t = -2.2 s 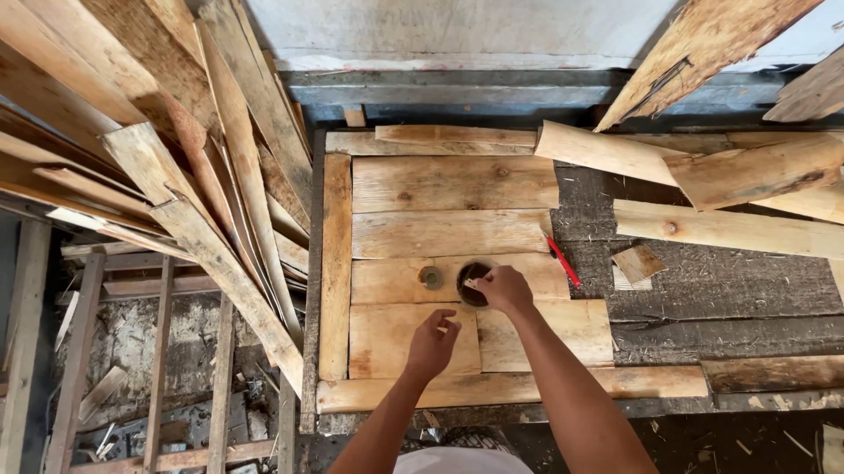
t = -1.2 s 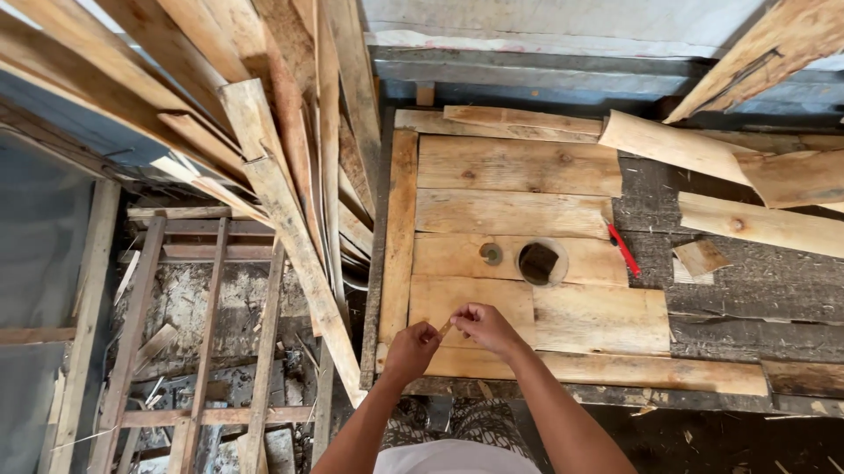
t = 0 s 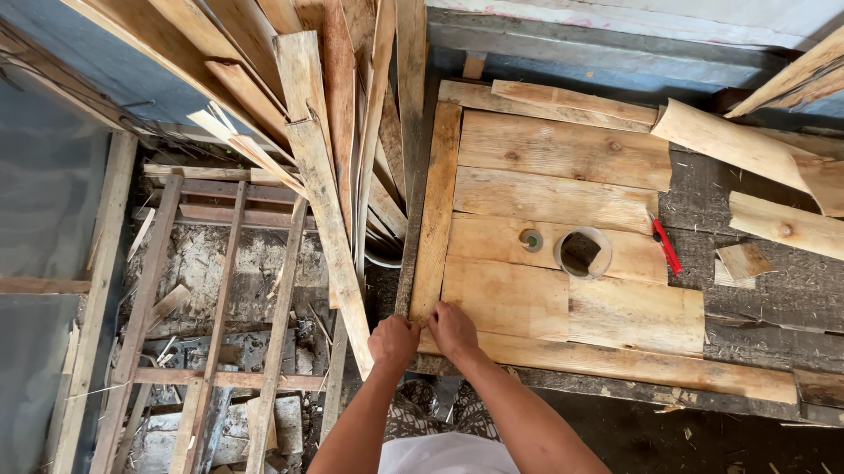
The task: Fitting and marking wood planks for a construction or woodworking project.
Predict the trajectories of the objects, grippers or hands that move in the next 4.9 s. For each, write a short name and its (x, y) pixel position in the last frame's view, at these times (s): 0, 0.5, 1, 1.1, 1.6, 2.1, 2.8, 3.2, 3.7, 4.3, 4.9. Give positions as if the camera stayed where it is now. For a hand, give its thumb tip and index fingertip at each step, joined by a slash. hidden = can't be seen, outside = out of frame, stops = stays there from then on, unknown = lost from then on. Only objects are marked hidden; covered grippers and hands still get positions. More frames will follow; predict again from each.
left hand: (416, 323)/(408, 330) (416, 325)/(407, 334) (417, 329)/(406, 336) (419, 329)/(406, 336) (424, 328)/(408, 335) (409, 324)/(398, 332) (410, 328)/(401, 327) (410, 327)/(401, 326) (412, 328)/(402, 328) (414, 328)/(394, 314) (416, 332)/(393, 318)
right hand: (429, 318)/(435, 321) (429, 319)/(435, 319) (429, 314)/(436, 313) (431, 314)/(439, 312) (428, 318)/(443, 312) (426, 316)/(443, 311) (422, 331)/(446, 310) (420, 333)/(448, 297) (418, 341)/(447, 306) (428, 314)/(441, 312) (425, 319)/(441, 315)

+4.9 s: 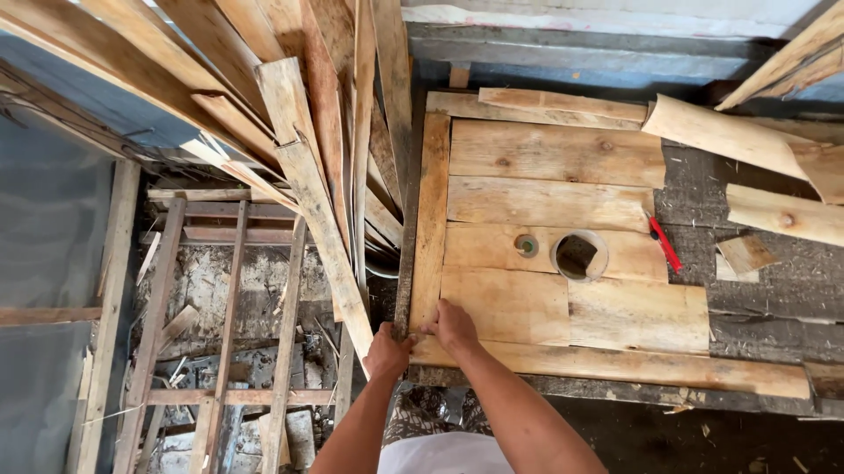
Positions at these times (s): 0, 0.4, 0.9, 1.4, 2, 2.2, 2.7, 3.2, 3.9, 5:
left hand: (415, 337)/(392, 324) (414, 337)/(391, 324) (415, 332)/(391, 321) (421, 326)/(392, 327) (427, 345)/(395, 329) (428, 344)/(395, 331) (430, 338)/(404, 298) (445, 330)/(424, 306) (459, 302)/(431, 284) (476, 151)/(463, 124)
right hand: (424, 324)/(439, 319) (421, 330)/(439, 316) (427, 320)/(441, 315) (429, 325)/(438, 318) (431, 329)/(442, 322) (430, 328)/(440, 323) (432, 324)/(439, 320) (484, 325)/(480, 337) (513, 308)/(513, 312) (517, 195)/(516, 186)

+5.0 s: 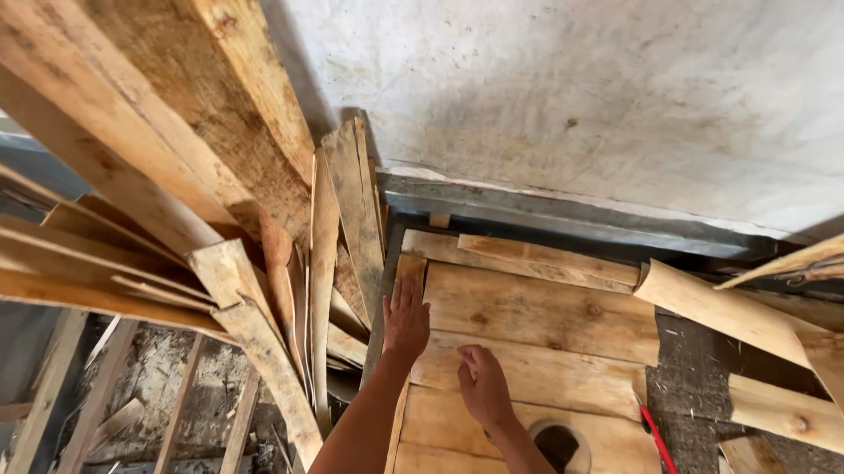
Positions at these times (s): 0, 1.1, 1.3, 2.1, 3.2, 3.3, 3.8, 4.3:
left hand: (426, 304)/(415, 276) (443, 288)/(434, 259) (440, 287)/(432, 258) (464, 295)/(450, 264) (481, 292)/(452, 261) (479, 290)/(446, 257) (486, 288)/(447, 257) (489, 281)/(450, 252)
right hand: (462, 363)/(462, 352) (452, 306)/(455, 277) (451, 303)/(455, 274) (588, 308)/(613, 295) (616, 317)/(651, 315) stops

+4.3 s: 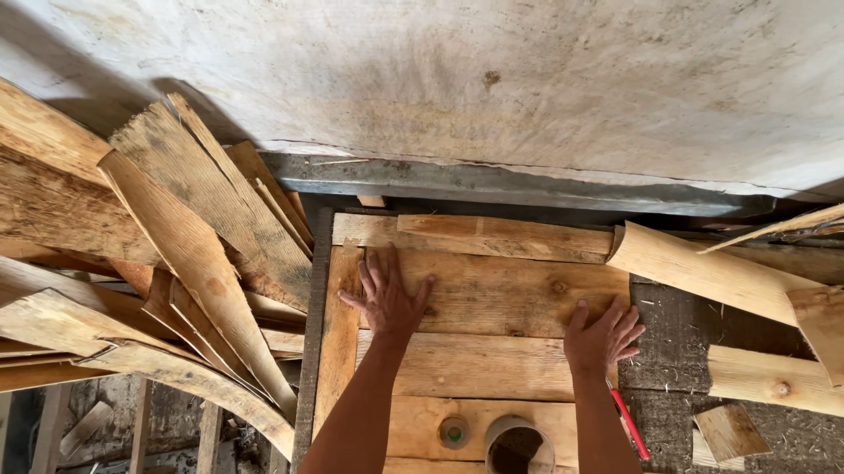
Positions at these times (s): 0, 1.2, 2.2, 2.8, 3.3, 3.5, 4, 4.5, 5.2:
red utility knife: (628, 421) (628, 421) (596, 357) (441, 272) (410, 257) (402, 254) stops
left hand: (434, 275)/(389, 244) (427, 274)/(386, 245) (416, 306)/(392, 275) (423, 291)/(394, 259) stops
right hand: (581, 301)/(623, 294) (589, 309)/(623, 295) (598, 377)/(606, 366) (448, 277)/(446, 256) (426, 271)/(411, 241) (426, 259)/(403, 236) stops

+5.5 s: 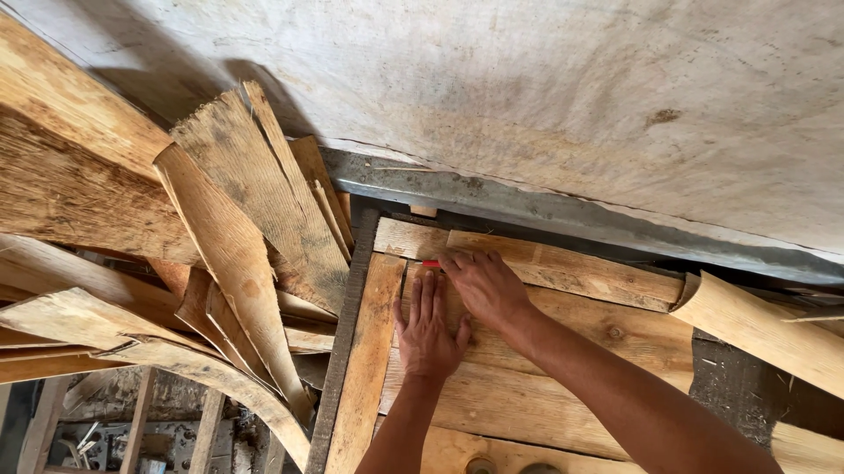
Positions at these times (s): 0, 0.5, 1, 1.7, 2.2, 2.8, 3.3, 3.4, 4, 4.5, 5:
red utility knife: (435, 265) (441, 267) (447, 270) (466, 272) (492, 277) (526, 284) (534, 296) (512, 292) (447, 269) stops
right hand: (464, 284)/(447, 253) (474, 289)/(452, 255) (483, 289)/(459, 258) (502, 293)/(478, 261) (529, 299)/(503, 266) (565, 312)/(537, 272) (559, 319)/(544, 292) (538, 310)/(522, 284) (480, 293)/(456, 263) (478, 289)/(454, 259) (488, 288)/(461, 257)

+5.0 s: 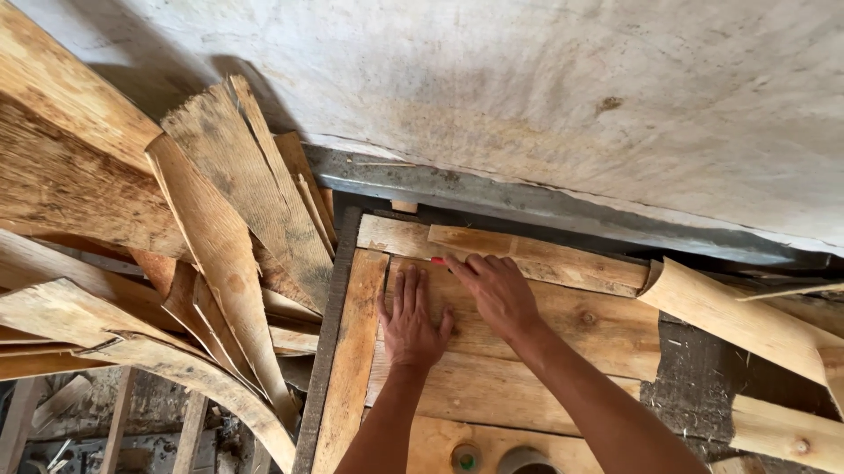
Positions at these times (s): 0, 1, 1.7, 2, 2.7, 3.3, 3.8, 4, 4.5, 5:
red utility knife: (442, 261) (434, 263) (434, 262) (436, 256) (491, 232) (495, 243) (494, 281) (485, 273) (481, 238) (481, 235)
right hand: (477, 283)/(450, 252) (467, 283)/(443, 254) (469, 277)/(442, 253) (475, 272)/(444, 249) (509, 256)/(494, 227) (507, 265)/(505, 233) (504, 292)/(503, 274) (494, 286)/(495, 276) (492, 254)/(496, 231) (486, 245)/(495, 211)

